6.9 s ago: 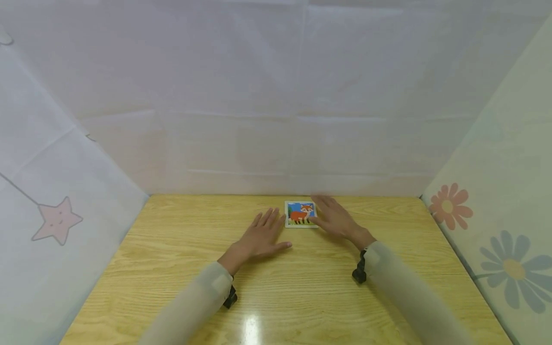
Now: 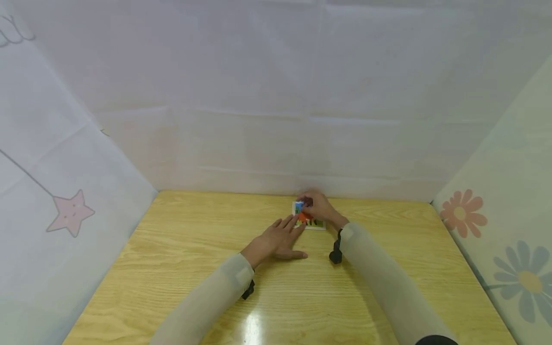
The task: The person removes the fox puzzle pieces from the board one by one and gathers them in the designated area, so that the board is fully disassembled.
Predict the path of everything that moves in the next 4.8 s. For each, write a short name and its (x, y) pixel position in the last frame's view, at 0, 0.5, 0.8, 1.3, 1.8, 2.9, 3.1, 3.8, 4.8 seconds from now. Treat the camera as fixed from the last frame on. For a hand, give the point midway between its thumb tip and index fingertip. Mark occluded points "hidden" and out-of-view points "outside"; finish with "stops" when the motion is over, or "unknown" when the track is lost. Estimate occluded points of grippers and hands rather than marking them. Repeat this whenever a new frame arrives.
blue sky and tree corner puzzle piece: hidden (301, 204) (303, 203) (309, 203) (318, 204) (341, 207) (343, 209) (346, 211) (346, 213)

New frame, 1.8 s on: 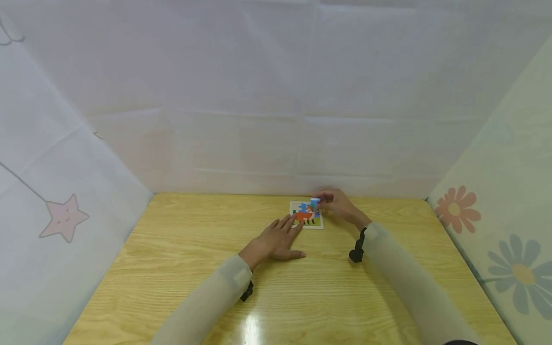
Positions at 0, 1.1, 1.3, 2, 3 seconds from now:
blue sky and tree corner puzzle piece: (315, 203) (338, 206) (340, 208) (343, 209) (343, 211)
right hand: (305, 202) (327, 205) (329, 207) stops

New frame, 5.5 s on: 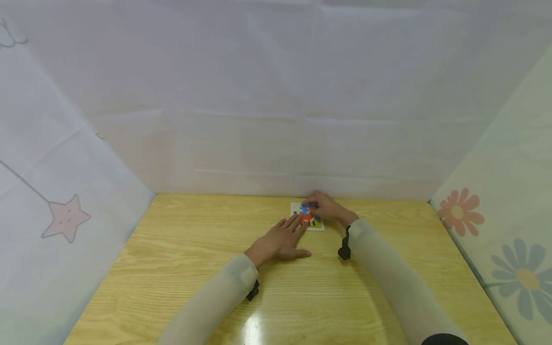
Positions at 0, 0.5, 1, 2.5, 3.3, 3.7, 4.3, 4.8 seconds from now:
blue sky and fox ear edge puzzle piece: (305, 209) (305, 209) (305, 209) (307, 207) (309, 205) (315, 205) (330, 206) (342, 208)
right hand: (295, 209) (294, 209) (295, 209) (297, 206) (299, 203) (306, 203) (320, 204) (332, 206)

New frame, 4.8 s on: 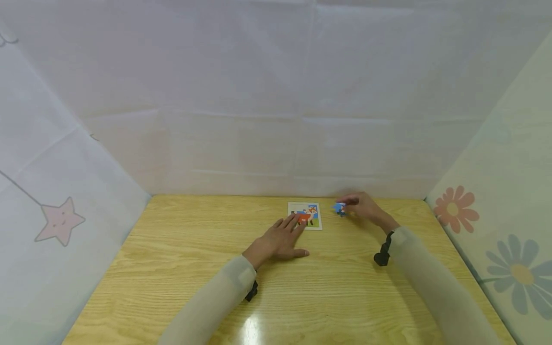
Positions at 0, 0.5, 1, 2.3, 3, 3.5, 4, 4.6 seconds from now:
blue sky and fox ear edge puzzle piece: (339, 207) (349, 209) (356, 210) stops
right hand: (329, 205) (339, 207) (346, 208) (347, 211) (347, 211) (336, 204) (317, 205) (306, 208)

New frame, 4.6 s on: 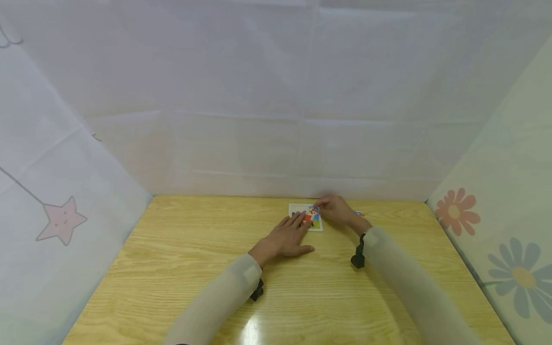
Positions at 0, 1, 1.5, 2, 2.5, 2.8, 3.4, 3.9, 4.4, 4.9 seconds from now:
fox head corner puzzle piece: (314, 210) (314, 210) (315, 210) (315, 210) (316, 210) (317, 209) (317, 208) (318, 208) (327, 208) (337, 209)
right hand: (306, 209) (301, 212) (302, 212) (302, 212) (304, 211) (304, 208) (305, 208) (307, 206) (315, 206) (326, 207)

